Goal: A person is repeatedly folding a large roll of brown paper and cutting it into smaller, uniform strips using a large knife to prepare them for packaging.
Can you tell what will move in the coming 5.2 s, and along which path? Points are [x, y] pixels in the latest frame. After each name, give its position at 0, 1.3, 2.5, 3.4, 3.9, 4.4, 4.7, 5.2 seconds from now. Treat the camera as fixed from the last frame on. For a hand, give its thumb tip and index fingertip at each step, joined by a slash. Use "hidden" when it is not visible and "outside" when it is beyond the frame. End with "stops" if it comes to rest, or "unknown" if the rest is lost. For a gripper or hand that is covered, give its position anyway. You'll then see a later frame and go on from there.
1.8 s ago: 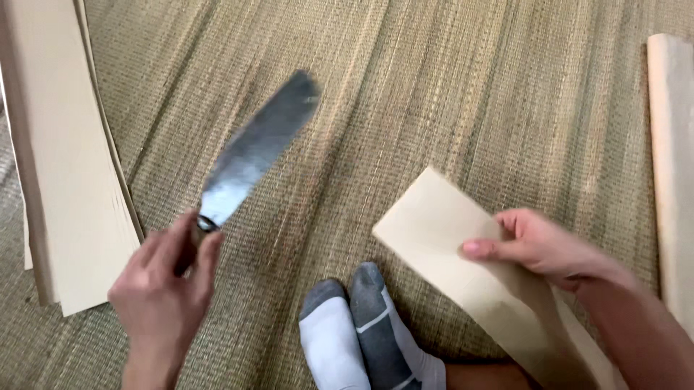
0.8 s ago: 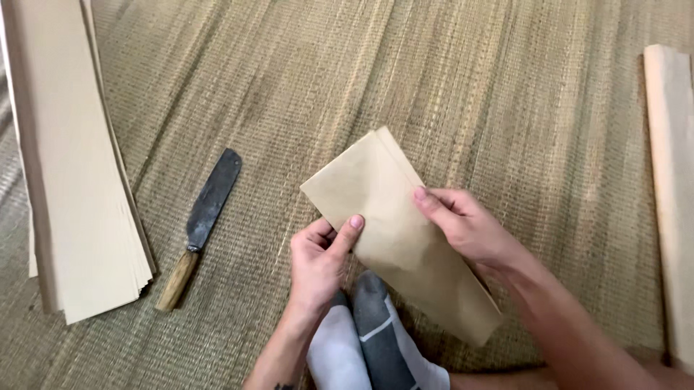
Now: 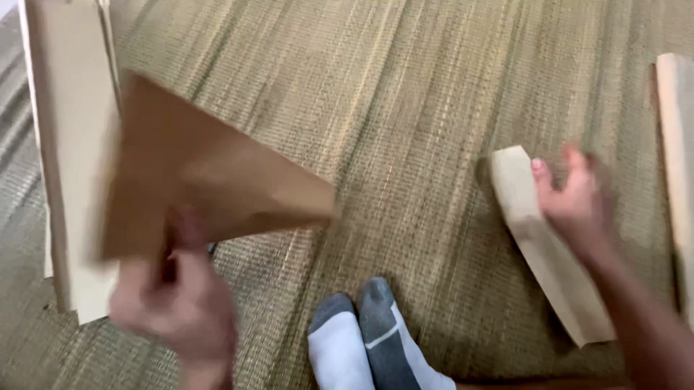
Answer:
folded brown paper strip: [201, 179] [319, 251] [387, 272] [388, 299] [384, 302] [381, 306] [390, 305] [406, 304]
folded brown paper strip: [548, 249] [560, 237] stops
left hand: [187, 207]/[197, 220] [252, 250]/[266, 255] [374, 299]/[386, 267] [340, 280]/[350, 264] [332, 289]/[309, 296] [334, 289]/[303, 294] [332, 276]/[328, 241] [342, 269]/[328, 299]
right hand: [534, 164]/[553, 151] [411, 273]/[398, 275] [412, 269]/[398, 263] [431, 282]/[410, 292] [430, 285]/[412, 298] [430, 287]/[414, 307] [441, 282]/[418, 293] [452, 285]/[455, 315]

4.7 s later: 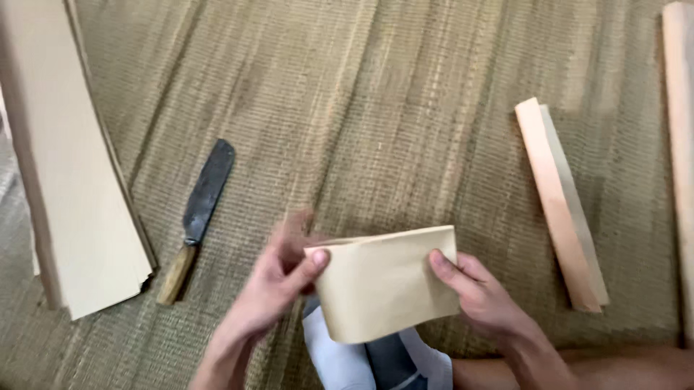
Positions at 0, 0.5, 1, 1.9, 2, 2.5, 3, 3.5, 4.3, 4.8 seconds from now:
large knife with wooden handle: [200, 213] [200, 213] [200, 213] [200, 213] [200, 213] [200, 213] [200, 213] [214, 216] [328, 276] [355, 277]
folded brown paper strip: [385, 283] [402, 281] [423, 284] [429, 268] [422, 271] [389, 321] [395, 292] [476, 275] [478, 267] [429, 286]
left hand: [322, 256]/[317, 221] [333, 249]/[320, 280] [359, 272]/[350, 301] [361, 298]/[361, 317] [353, 293]/[350, 317] [341, 305]/[313, 325] [271, 265]/[275, 261] [208, 268]/[188, 257] [278, 331]/[264, 297] [338, 310]/[314, 281]
right hand: [437, 257]/[414, 269] [449, 259]/[452, 289] [481, 260]/[498, 292] [488, 256]/[471, 267] [480, 263]/[462, 271] [411, 341]/[412, 344] [405, 309]/[400, 307] [486, 283]/[474, 278] [492, 272]/[469, 261] [442, 301]/[429, 296]

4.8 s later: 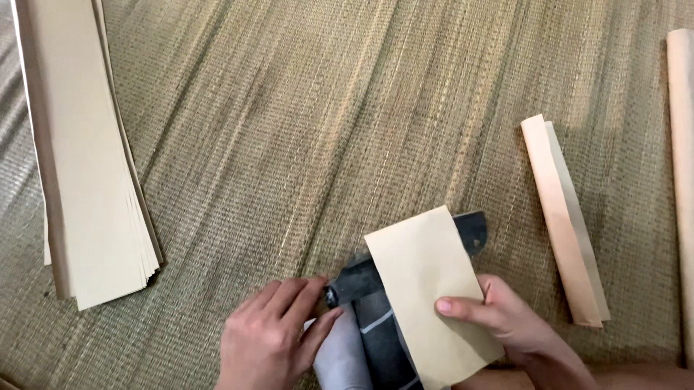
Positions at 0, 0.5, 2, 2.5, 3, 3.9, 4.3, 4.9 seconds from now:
large knife with wooden handle: [360, 280] [361, 288] [214, 230] stops
folded brown paper strip: [432, 295] [458, 302] [425, 282] [383, 284] [430, 315] [650, 192] [633, 171] [641, 184]
folded brown paper strip: [565, 221] [565, 221] [565, 221] [565, 221] [565, 221] [565, 221] [565, 221] [550, 209]
left hand: [341, 312]/[320, 283] [325, 319]/[309, 282] [211, 264]/[189, 257] [340, 268]/[343, 267] [415, 352]/[430, 339] [367, 328]/[379, 310] [365, 324]/[375, 307] [282, 267]/[266, 231]
right hand: [443, 310]/[431, 306] [470, 320]/[453, 313] [431, 299]/[423, 282] [429, 273]/[404, 279] [436, 299]/[422, 302] [654, 201]/[663, 196] [640, 173]/[671, 172] [536, 221]/[552, 226]

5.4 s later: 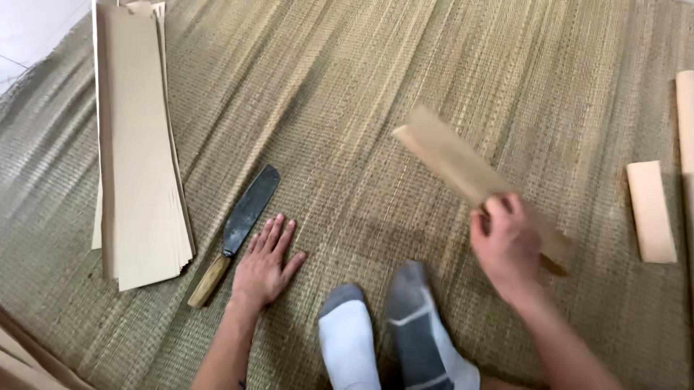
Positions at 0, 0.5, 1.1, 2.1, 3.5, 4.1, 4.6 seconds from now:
folded brown paper strip: [479, 190] [474, 196] [516, 187] [376, 219] [385, 231] stops
left hand: [303, 259]/[292, 224] [302, 256]/[293, 222] [299, 255]/[290, 221] [330, 207]/[322, 225] [395, 267]/[424, 234] [394, 267]/[426, 236] [416, 282]/[418, 237]
right hand: [481, 217]/[489, 220] [479, 230]/[489, 238] [515, 232]/[537, 244] [363, 260]/[378, 240] [421, 276]/[426, 250] [421, 274]/[427, 253] [416, 251]/[420, 226]

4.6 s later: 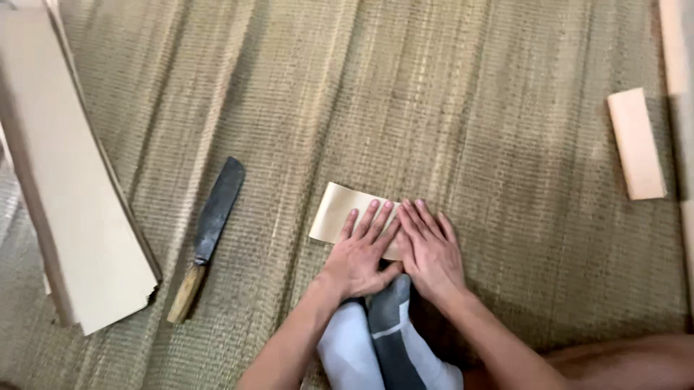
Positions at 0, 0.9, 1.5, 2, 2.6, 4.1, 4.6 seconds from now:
large knife with wooden handle: [209, 233] [209, 233] [209, 233] [209, 233] [208, 227] [270, 233] [317, 260]
folded brown paper strip: [363, 222] [363, 221] [368, 221] [370, 239] [400, 243] [457, 234] [464, 237]
left hand: [403, 272]/[400, 221] [320, 218]/[332, 190] [338, 218]/[319, 193] [345, 236]/[334, 228] [199, 271]/[190, 264] [236, 300]/[217, 279] [272, 319]/[254, 290]
right hand: [399, 238]/[400, 210] [398, 245]/[402, 209] [405, 242]/[405, 206] [374, 252]/[382, 195] [407, 261]/[405, 258] [468, 239]/[455, 241] [477, 242]/[461, 239]

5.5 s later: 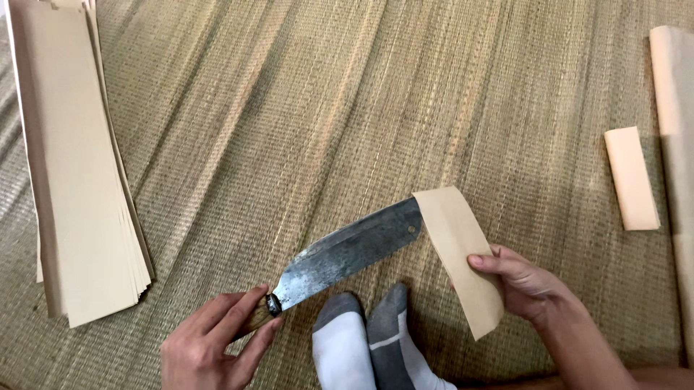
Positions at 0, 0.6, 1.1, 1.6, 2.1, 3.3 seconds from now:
large knife with wooden handle: [319, 269] [325, 274] [354, 263] [346, 280] [348, 288] [210, 258]
folded brown paper strip: [461, 260] [452, 257] [423, 282] [453, 291] [435, 306] [385, 290]
left hand: [279, 320]/[263, 287] [285, 324]/[271, 292] [324, 304]/[310, 275] [307, 325]/[294, 291] [323, 318]/[310, 286] [351, 287]/[352, 280]
right hand: [475, 264]/[457, 267] [463, 267]/[449, 260] [434, 299]/[425, 295] [462, 309]/[452, 309] [452, 330]/[439, 325] [423, 269]/[396, 278]

